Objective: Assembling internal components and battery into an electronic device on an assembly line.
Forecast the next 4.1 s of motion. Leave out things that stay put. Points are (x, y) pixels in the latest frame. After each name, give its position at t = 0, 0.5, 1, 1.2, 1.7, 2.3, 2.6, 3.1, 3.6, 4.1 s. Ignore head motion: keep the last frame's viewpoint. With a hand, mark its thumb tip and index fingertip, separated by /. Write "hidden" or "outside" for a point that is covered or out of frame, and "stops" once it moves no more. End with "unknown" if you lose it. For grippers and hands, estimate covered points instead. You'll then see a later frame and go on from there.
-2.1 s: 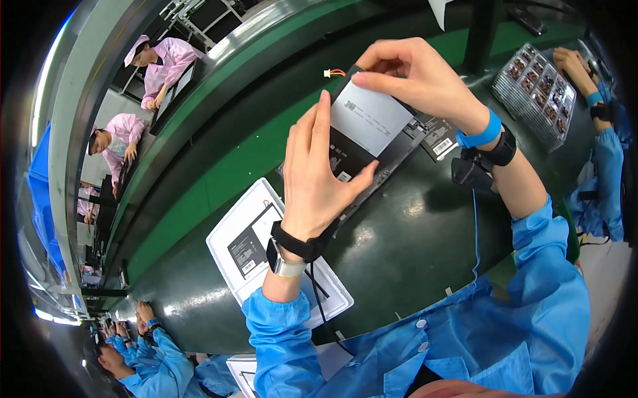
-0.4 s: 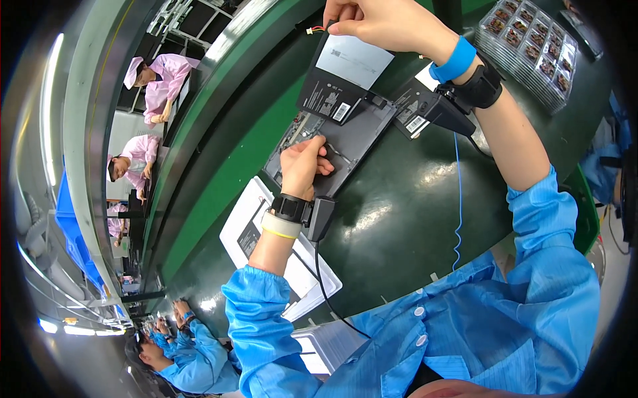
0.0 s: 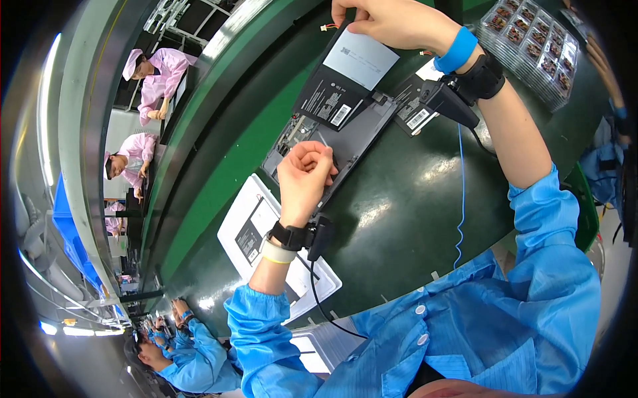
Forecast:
black and white battery pack: (346, 78) (329, 123) (331, 138) (331, 145) (336, 148) stops
open gray device chassis: (337, 141) (337, 141) (337, 141) (337, 141) (318, 148) (321, 145) (321, 145) (318, 147) (314, 148) (318, 143)
left hand: (328, 148)/(328, 151) (335, 154)/(329, 154) (323, 199)/(270, 155) (334, 208)/(282, 154) (334, 207)/(290, 156) (331, 207)/(293, 157) (331, 207)/(294, 158) (333, 206)/(297, 157) (347, 200)/(313, 157) (350, 190)/(320, 150)
right hand: (352, 28)/(345, 21) (333, 77)/(326, 74) (340, 86)/(337, 82) (347, 86)/(344, 81) (357, 95)/(348, 88) (391, 146)/(341, 92) (392, 144)/(342, 93) (395, 148)/(344, 95) (377, 167)/(337, 119) (367, 170)/(332, 129)

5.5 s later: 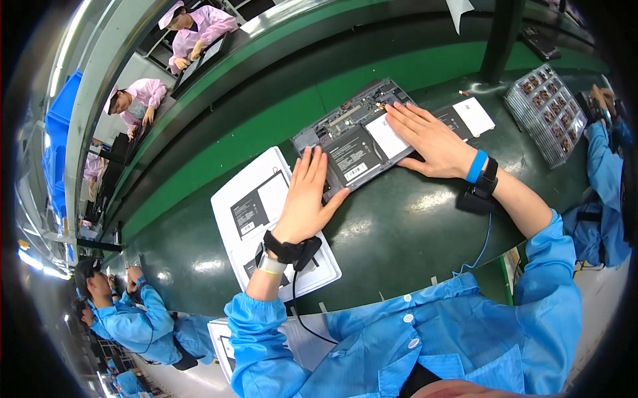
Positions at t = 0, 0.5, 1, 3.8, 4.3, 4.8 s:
black and white battery pack: (370, 147) (372, 147) (356, 118) (315, 98) stops
open gray device chassis: (359, 137) (361, 139) (354, 111) (314, 95) stops
left hand: (345, 194)/(320, 153) (317, 173)/(305, 165) (288, 122)/(287, 113) (400, 180)/(406, 179) stops
right hand: (402, 163)/(392, 116) (414, 154)/(415, 110) (413, 139)/(416, 105) unknown

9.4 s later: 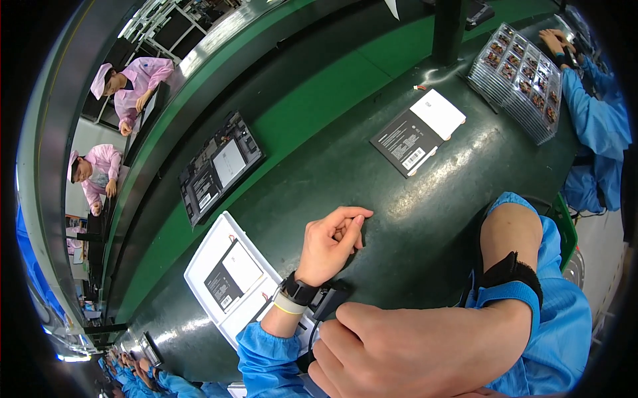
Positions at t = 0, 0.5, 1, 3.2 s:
right hand: (367, 349)/(385, 344) (368, 347)/(386, 342) (368, 344)/(391, 342) (394, 344)/(412, 338)

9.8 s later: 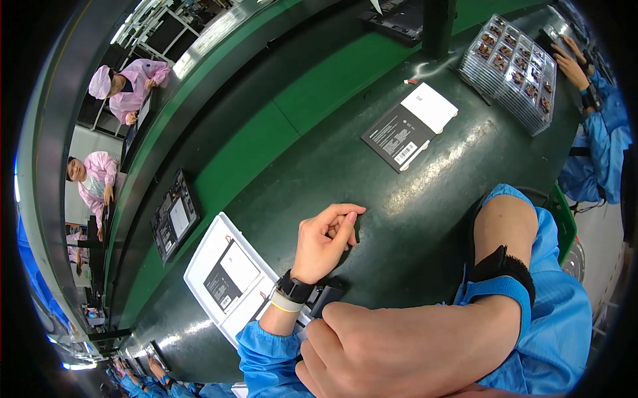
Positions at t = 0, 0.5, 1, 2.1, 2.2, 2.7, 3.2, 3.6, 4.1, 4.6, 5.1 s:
open gray device chassis: (399, 19) (399, 19) (399, 19) (399, 19) (399, 19) (399, 19) (399, 19) (399, 19) (399, 19) (392, 33) (387, 39)
right hand: (380, 347)/(391, 341) (347, 356)/(359, 346) (382, 344)/(393, 339) (377, 344)/(388, 338) (378, 346)/(386, 337) (369, 349)/(378, 334) (350, 362)/(360, 345) (352, 298)/(360, 286) (350, 95)/(349, 84) (387, 74)/(379, 62) (368, 76)/(365, 64)

